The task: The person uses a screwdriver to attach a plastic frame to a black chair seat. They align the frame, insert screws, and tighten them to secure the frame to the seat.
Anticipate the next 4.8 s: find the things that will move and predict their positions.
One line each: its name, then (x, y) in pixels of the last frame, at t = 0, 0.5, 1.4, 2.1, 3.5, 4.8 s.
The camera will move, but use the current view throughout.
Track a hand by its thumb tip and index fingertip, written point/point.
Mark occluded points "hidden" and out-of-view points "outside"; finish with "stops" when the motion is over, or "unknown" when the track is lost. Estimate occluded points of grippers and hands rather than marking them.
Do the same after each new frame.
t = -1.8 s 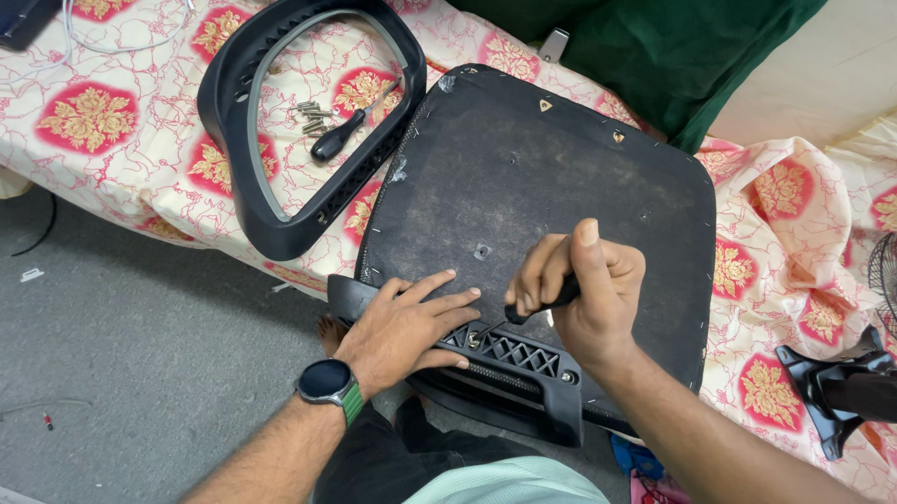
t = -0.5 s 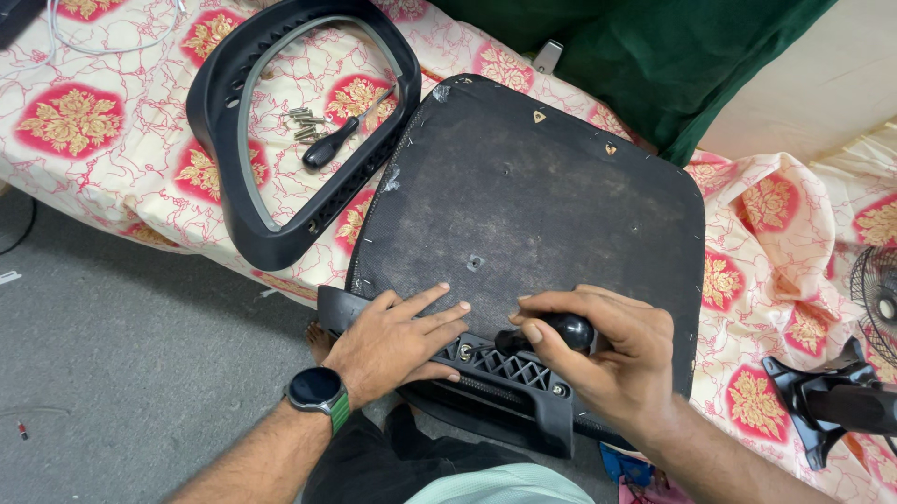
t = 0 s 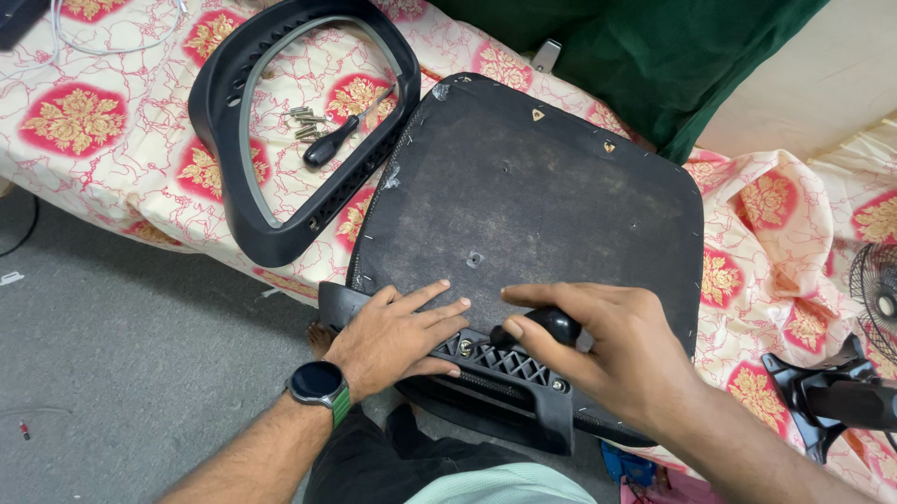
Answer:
black-handled screwdriver: (540, 329) (523, 309) (531, 326) (523, 320) hidden hidden
left hand: (455, 376)/(461, 322) (447, 391)/(472, 299) unknown
right hand: (515, 328)/(513, 296) (493, 304)/(564, 325) (508, 345)/(556, 323) (503, 328)/(536, 340) (475, 345)/(534, 343) (454, 306)/(511, 334)

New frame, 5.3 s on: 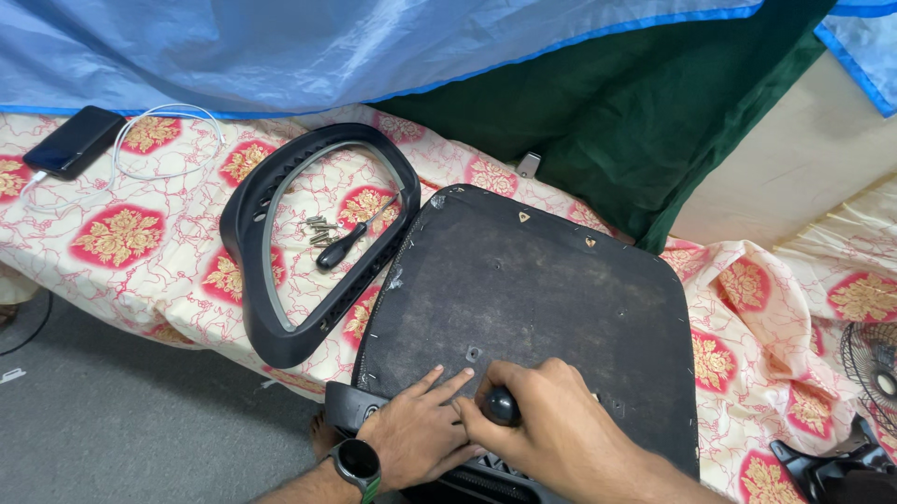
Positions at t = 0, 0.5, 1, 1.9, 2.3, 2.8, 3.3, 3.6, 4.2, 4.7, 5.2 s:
black-handled screwdriver: (499, 407) (509, 425) (507, 418) (505, 404) (536, 417) (530, 419) (529, 422) (528, 423) (527, 426) (530, 419) (522, 435)
left hand: (482, 454)/(462, 434) outside/(483, 417) (432, 485)/(484, 396) (454, 501)/(480, 400) (430, 485)/(485, 396) (429, 486)/(484, 401) (430, 487)/(462, 421) (425, 485)/(473, 409) (426, 481)/(484, 396) stops
right hand: (464, 408)/(484, 404) (480, 431)/(499, 426) (481, 452)/(522, 452) (466, 375)/(476, 414) (545, 358)/(530, 429) (500, 389)/(515, 453) (498, 365)/(475, 395) (492, 372)/(480, 372) (554, 368)/(511, 428) (546, 366)/(517, 428) (508, 393)/(519, 460)

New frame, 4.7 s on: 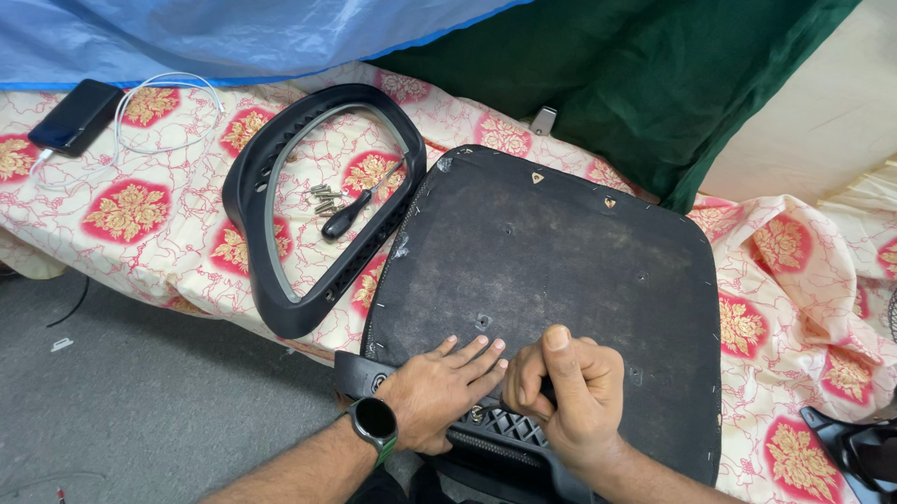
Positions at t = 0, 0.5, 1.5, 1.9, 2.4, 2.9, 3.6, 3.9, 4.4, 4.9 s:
black-handled screwdriver: (544, 391) (535, 407) (532, 413) (531, 416) hidden hidden hidden (518, 372) (521, 381) (525, 389)
left hand: (441, 447)/(500, 364) (440, 446)/(496, 366) (445, 445)/(499, 367) (441, 449)/(501, 367) (451, 431)/(500, 371) (443, 445)/(495, 373) (506, 449)/(498, 388) (501, 414)/(495, 394) (505, 434)/(489, 401) (458, 436)/(486, 369)
right hand: (562, 336)/(530, 399) (520, 365)/(532, 431) (536, 339)/(521, 394) (492, 409)/(523, 451) (438, 379)/(435, 389) (488, 402)/(521, 400) (470, 373)/(497, 382) (475, 330)/(486, 386) (524, 332)/(532, 405) (528, 336)/(538, 407)

